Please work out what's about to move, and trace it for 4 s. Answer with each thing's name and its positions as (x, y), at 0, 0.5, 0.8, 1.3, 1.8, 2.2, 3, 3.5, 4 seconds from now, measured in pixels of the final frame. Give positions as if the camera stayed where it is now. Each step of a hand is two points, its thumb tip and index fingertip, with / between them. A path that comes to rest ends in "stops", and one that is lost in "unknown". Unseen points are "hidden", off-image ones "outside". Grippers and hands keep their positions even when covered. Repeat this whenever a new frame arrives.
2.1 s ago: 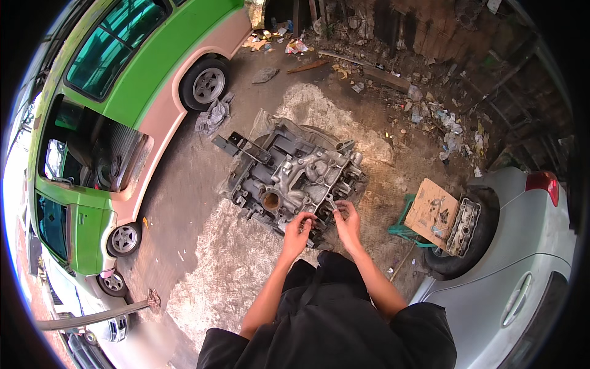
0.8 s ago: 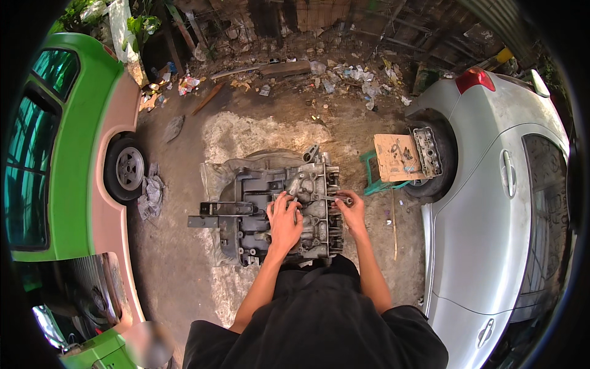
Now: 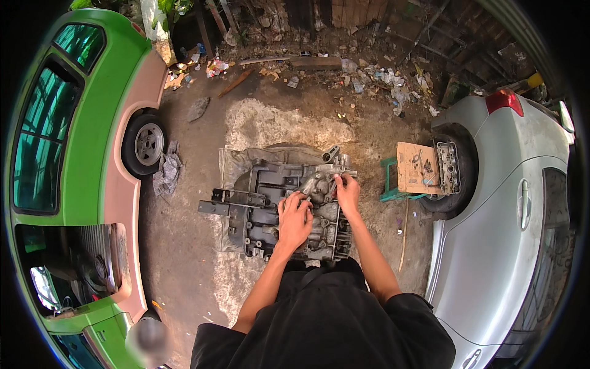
silver metal wrench: (336, 183) (349, 176) (348, 199) (343, 210) (346, 192) (324, 182) (345, 207) (344, 209) (332, 180)
right hand: (335, 176)/(336, 179) (353, 169)/(350, 172) (353, 198)/(352, 195) (344, 212)/(342, 206) (348, 187)/(352, 186) (321, 177)/(324, 179) (348, 205)/(352, 212) (342, 205)/(346, 210) (329, 178)/(332, 179)

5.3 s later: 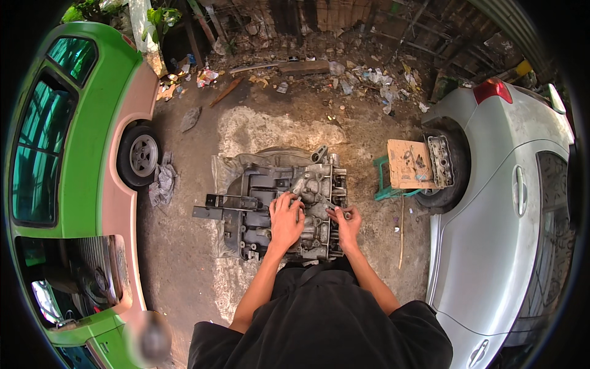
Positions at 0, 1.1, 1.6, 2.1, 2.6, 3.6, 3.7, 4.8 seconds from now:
silver metal wrench: (336, 208) (318, 183) (341, 198) (335, 209) (336, 207) (339, 202) (338, 203) (332, 187)
right hand: (337, 206)/(341, 213) (315, 180)/(319, 179) (340, 191)/(344, 190) (333, 207)/(338, 213) (334, 201)/(338, 204) (339, 195)/(343, 199) (338, 198)/(343, 202) (326, 186)/(331, 187)

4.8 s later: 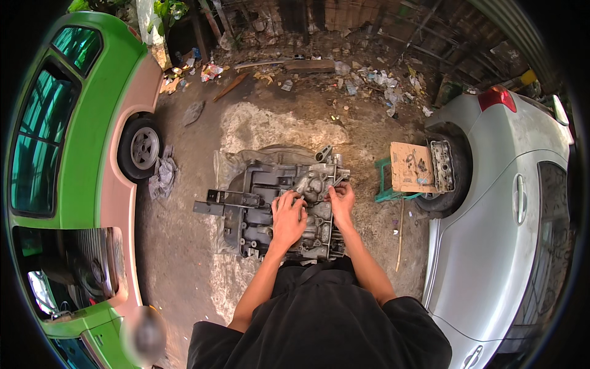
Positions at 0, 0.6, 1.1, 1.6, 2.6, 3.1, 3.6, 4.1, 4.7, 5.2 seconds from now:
silver metal wrench: (335, 187) (344, 186) (337, 206) (334, 208) (342, 201) (337, 208) (335, 196) (334, 173) (338, 208) (334, 203)
right hand: (329, 186)/(334, 187) (340, 184)/(343, 187) (336, 203)/(340, 207) (332, 202)/(336, 207) (339, 195)/(343, 199) (335, 203)/(338, 208) (329, 189)/(333, 192) (329, 173)/(332, 176) (335, 203)/(338, 209) (329, 197)/(333, 202)

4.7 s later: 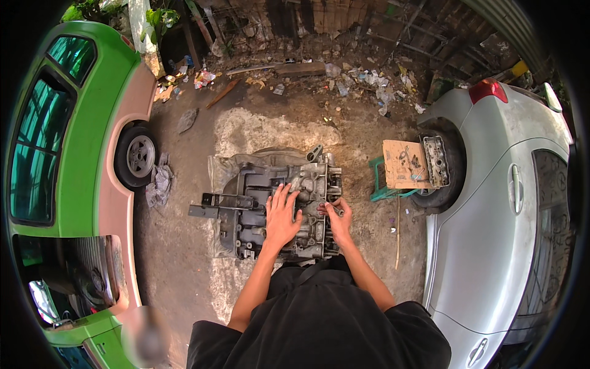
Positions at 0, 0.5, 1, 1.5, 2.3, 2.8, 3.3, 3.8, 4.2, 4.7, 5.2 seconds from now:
silver metal wrench: (331, 207) (328, 202) (312, 178) (333, 201) (331, 199) (318, 173) (334, 203) (330, 206) (334, 203) (311, 178) (335, 203)
right hand: (328, 202)/(331, 208) (322, 196)/(327, 201) (313, 178)/(317, 178) (331, 196)/(337, 201) (327, 192)/(332, 194) (316, 173)/(320, 169) (335, 201)/(339, 205) (330, 205)/(334, 209) (330, 197)/(334, 200) (311, 180)/(313, 178) (334, 199)/(337, 200)

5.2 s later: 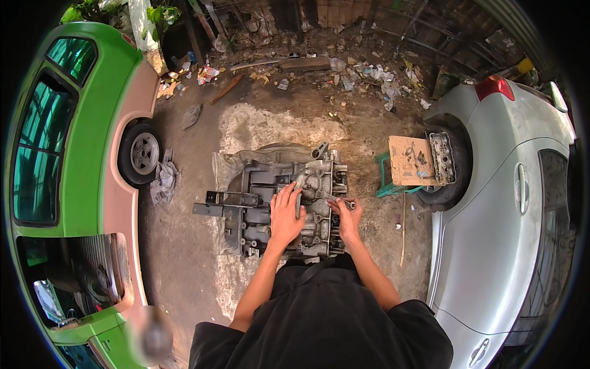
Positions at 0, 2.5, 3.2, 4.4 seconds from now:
silver metal wrench: (340, 200) (340, 205) (338, 206) (347, 189)

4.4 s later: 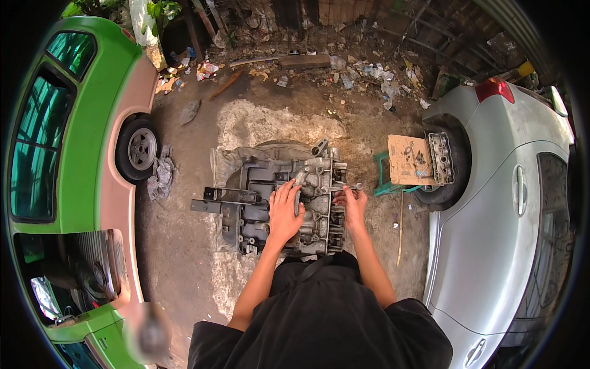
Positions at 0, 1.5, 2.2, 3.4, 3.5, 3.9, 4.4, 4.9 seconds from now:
silver metal wrench: (346, 187) (333, 175) (346, 178) (337, 204) (336, 203) (339, 176) (326, 172) (340, 198)
right hand: (344, 185)/(344, 188) (329, 171)/(330, 169) (350, 176)/(349, 179) (338, 200)/(339, 203) (337, 199)/(338, 201) (335, 172)/(337, 175) (328, 165)/(331, 163) (340, 196)/(345, 197)

